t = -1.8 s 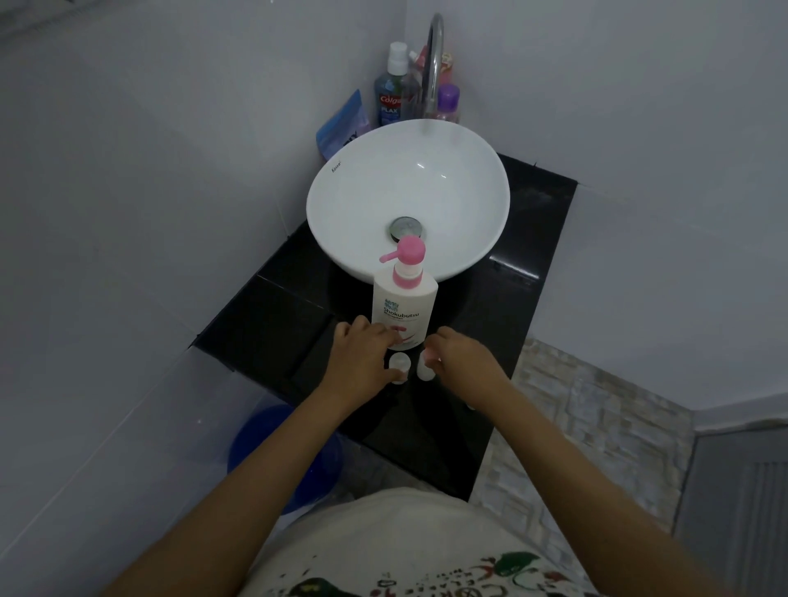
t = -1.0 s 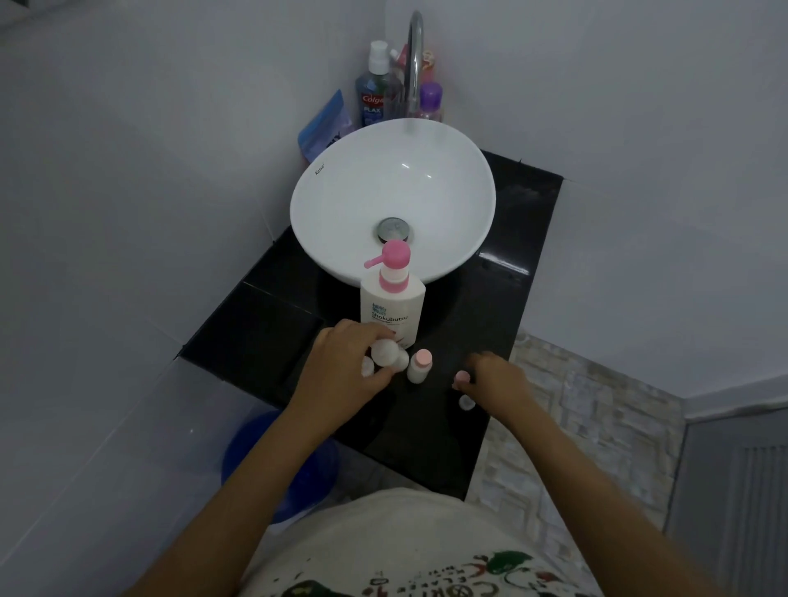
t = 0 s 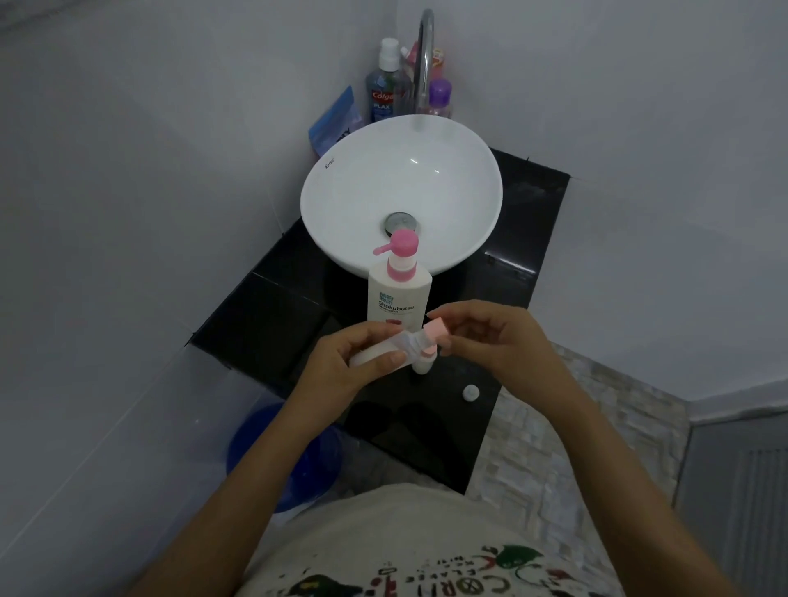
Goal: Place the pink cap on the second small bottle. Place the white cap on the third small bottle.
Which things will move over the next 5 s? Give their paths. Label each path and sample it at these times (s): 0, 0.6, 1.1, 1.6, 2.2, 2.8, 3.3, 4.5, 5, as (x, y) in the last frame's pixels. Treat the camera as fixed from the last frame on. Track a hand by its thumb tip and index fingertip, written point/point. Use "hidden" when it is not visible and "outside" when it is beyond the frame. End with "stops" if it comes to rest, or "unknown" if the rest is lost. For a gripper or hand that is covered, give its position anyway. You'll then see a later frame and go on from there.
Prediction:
small translucent bottle: (388, 351) (386, 356) (387, 357) (392, 362) stops
small pink cap: (436, 330) (432, 344) (434, 345) (436, 355) (437, 354) (432, 353) (426, 350) (398, 349) (398, 349)
small translucent bottle: (371, 358) (371, 358) (371, 358) (371, 358) (371, 358) (371, 358) (371, 358) (368, 358) (347, 356)
left hand: (399, 353)/(406, 329) (403, 362)/(407, 333) (408, 361)/(410, 332) (415, 369)/(420, 338) (418, 366)/(421, 338) (413, 370)/(414, 342) (410, 380)/(401, 338) (376, 371)/(371, 349) (353, 366)/(340, 338)
right hand: (440, 340)/(430, 313) (431, 316)/(438, 359) (432, 353)/(429, 329) (429, 336)/(430, 346) (436, 339)/(436, 359) (432, 361)/(430, 349) (423, 348)/(423, 341) (450, 351)/(457, 331) (465, 394)/(474, 393)

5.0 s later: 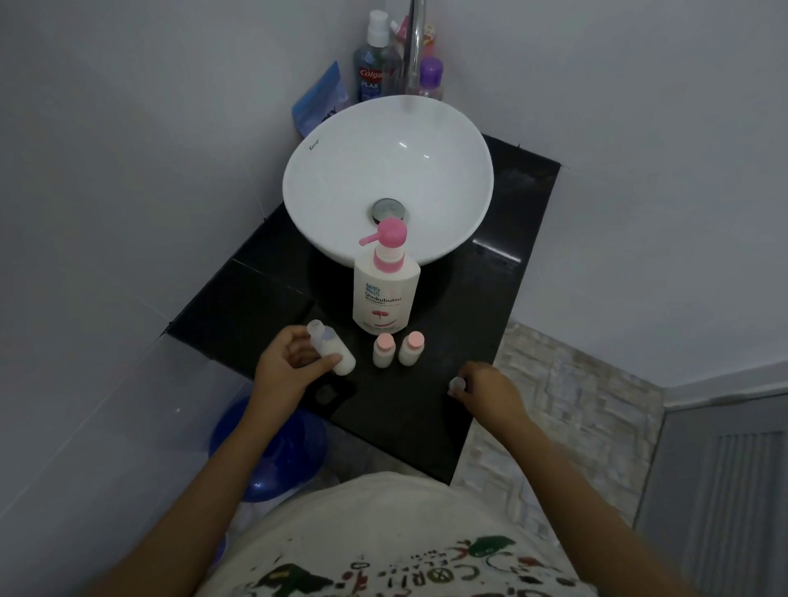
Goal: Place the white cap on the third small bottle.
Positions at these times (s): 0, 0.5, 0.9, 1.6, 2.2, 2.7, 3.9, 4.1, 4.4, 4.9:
small translucent bottle: (331, 350) (355, 347) (363, 356) (373, 352) (376, 353) (381, 358) (377, 349) (375, 348) (353, 346) (358, 351)
small white cap: (457, 385) (444, 332) (407, 335) (422, 345) (427, 343) (432, 349) (411, 330) (402, 320) (359, 330) (356, 339)
left hand: (338, 359)/(325, 331) (356, 349)/(353, 325) (367, 353)/(375, 331) (377, 352)/(387, 333) (381, 354)/(391, 332) (383, 358)/(394, 336) (390, 359)/(386, 329) (389, 364)/(380, 325) (361, 359)/(356, 332) (362, 362)/(360, 340)
right hand: (452, 386)/(461, 385) (449, 329)/(442, 321) (419, 339)/(406, 316) (419, 322)/(427, 343) (428, 348)/(424, 329) (426, 347)/(426, 330) (412, 319)/(411, 316) (401, 327)/(405, 306) (428, 309)/(430, 306) (433, 311)/(435, 311)

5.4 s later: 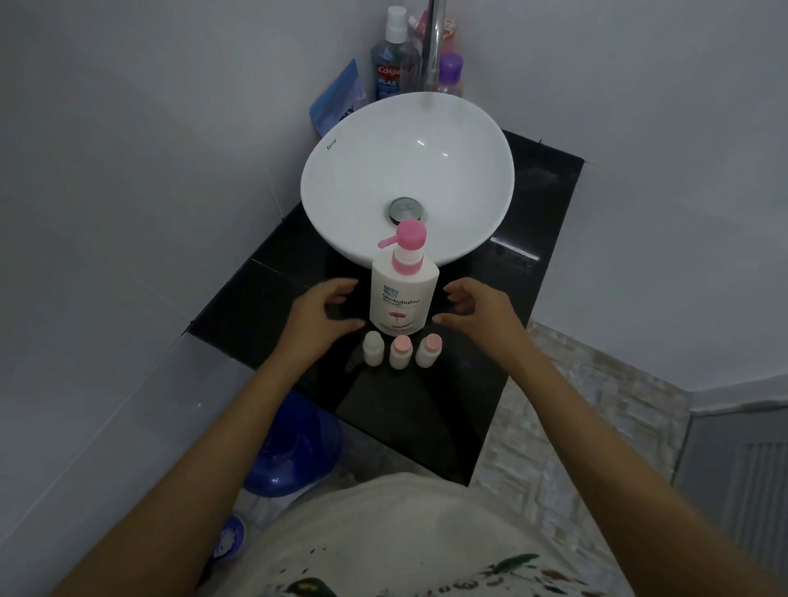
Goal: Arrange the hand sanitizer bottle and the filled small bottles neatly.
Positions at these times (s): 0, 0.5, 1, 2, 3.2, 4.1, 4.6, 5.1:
white pump bottle with pink pump: (403, 289) (398, 292) (252, 254) (195, 259) stops
small translucent bottle: (400, 356) (400, 356) (400, 356) (400, 356) (398, 350) (253, 302) stops
small pink cap: (401, 343) (401, 343) (401, 343) (401, 343) (397, 339) (240, 286) stops
small translucent bottle: (373, 352) (373, 352) (373, 352) (373, 352) (360, 348) (232, 322) (237, 314) (236, 315)
small white cap: (373, 340) (373, 340) (373, 340) (373, 340) (358, 336) (220, 311) (225, 302) (226, 302)
left hand: (361, 325)/(355, 280) (384, 312)/(382, 281) (262, 282)/(238, 256) (205, 286)/(176, 279) (362, 356)/(360, 333) (239, 323)/(224, 321) (245, 315)/(225, 308) (245, 320)/(225, 313)
right hand: (433, 318)/(444, 286) (415, 310)/(417, 296) (285, 264)/(278, 245) (220, 264)/(212, 245) (396, 351)/(401, 339) (245, 301)/(252, 292) (246, 298)/(251, 288) (255, 300)/(253, 285)

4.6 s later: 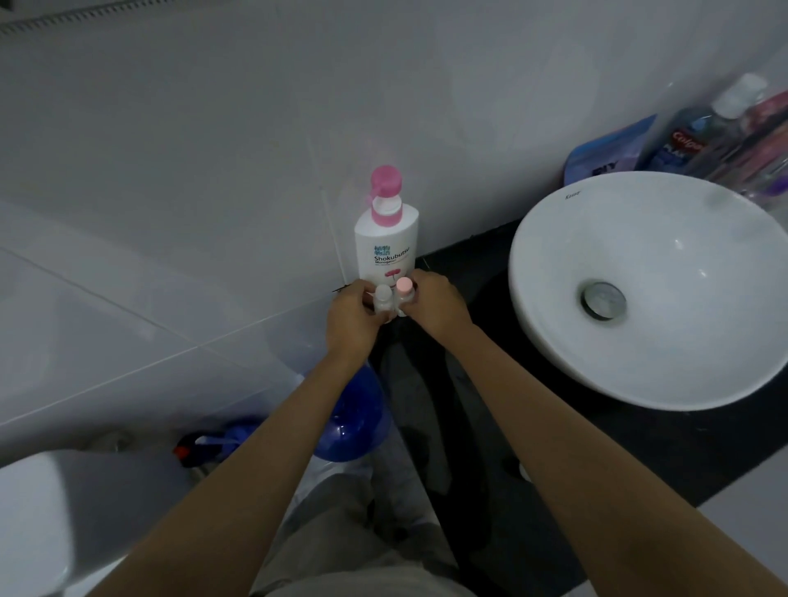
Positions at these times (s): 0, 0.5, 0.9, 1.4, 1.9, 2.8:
small bottle with pink cap: (524, 471) (524, 471) (524, 471) (524, 471) (521, 429) (422, 288)
left hand: (391, 314)/(380, 299) (390, 320)/(377, 303) (379, 330)/(365, 312) (433, 449)/(429, 418) (425, 453)/(435, 414) (427, 448)/(439, 409)
right hand: (402, 301)/(411, 293) (408, 307)/(414, 292) (432, 321)/(440, 291) (548, 487)/(586, 448) (511, 437)/(524, 422) (418, 306)/(426, 291)

